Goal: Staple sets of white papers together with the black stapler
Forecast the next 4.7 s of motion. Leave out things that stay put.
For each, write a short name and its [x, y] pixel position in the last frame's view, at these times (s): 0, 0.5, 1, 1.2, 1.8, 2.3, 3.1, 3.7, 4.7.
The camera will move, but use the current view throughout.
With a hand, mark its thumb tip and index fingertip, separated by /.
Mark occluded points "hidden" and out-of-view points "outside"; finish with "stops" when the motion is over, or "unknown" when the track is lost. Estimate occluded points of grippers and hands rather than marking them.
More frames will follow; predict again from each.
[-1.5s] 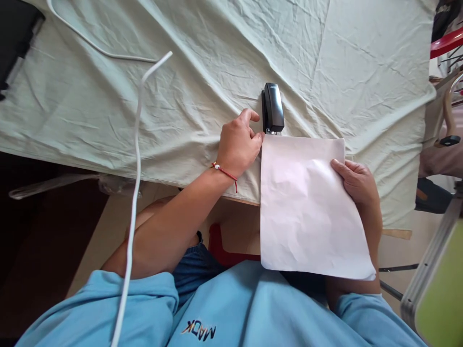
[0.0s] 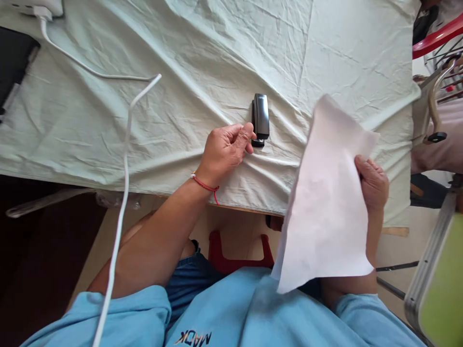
stack of white papers: [328, 198] [282, 156] [274, 153] [274, 157] [277, 155] [271, 151] [273, 150] [276, 153] [277, 157]
left hand: [258, 122]/[258, 144] [254, 136]/[238, 156] [235, 124]/[230, 140] [241, 126]/[224, 143] [231, 130]/[234, 132] [230, 127]/[225, 134] [234, 125]/[237, 135] [236, 132]/[226, 121] [246, 128]/[243, 142]
right hand: [354, 154]/[353, 165] [330, 134]/[325, 137] [307, 142]/[312, 139] [310, 142]/[315, 140] [315, 141]/[321, 141] [317, 139]/[323, 146] [319, 140]/[323, 149] [323, 141]/[329, 147] [325, 137]/[331, 147]

